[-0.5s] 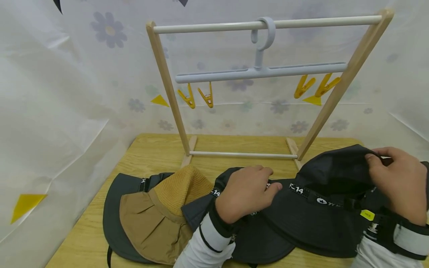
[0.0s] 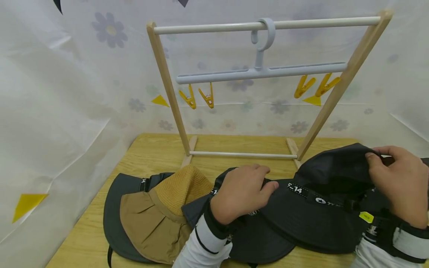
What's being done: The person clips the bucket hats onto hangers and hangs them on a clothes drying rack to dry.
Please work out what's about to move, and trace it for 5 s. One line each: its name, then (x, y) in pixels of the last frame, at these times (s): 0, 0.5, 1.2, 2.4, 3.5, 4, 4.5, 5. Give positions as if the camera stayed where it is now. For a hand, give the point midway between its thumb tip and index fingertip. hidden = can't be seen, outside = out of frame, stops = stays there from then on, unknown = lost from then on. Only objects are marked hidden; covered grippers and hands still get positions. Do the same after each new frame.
black bucket hat with white-lettered band: (339, 191) (334, 189) (329, 188) (316, 178) (307, 176) (303, 175) (294, 173) (291, 173)
left hand: (275, 178) (270, 174) (266, 170) (260, 162) (256, 160) (255, 160) (254, 159) (252, 157)
right hand: (378, 152) (370, 148) (352, 143) (342, 130) (332, 128) (328, 127) (318, 126) (313, 126)

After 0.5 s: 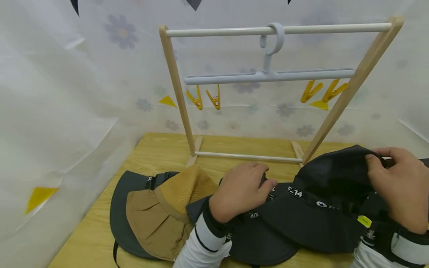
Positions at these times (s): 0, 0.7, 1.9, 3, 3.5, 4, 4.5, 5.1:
black bucket hat with white-lettered band: (340, 194) (334, 193) (321, 182) (312, 179) (308, 178) (299, 176) (296, 176) (291, 176)
left hand: (274, 176) (271, 172) (265, 164) (261, 162) (260, 161) (259, 160) (257, 158) (252, 150)
right hand: (378, 153) (359, 148) (349, 134) (338, 131) (334, 131) (324, 129) (319, 129) (316, 128)

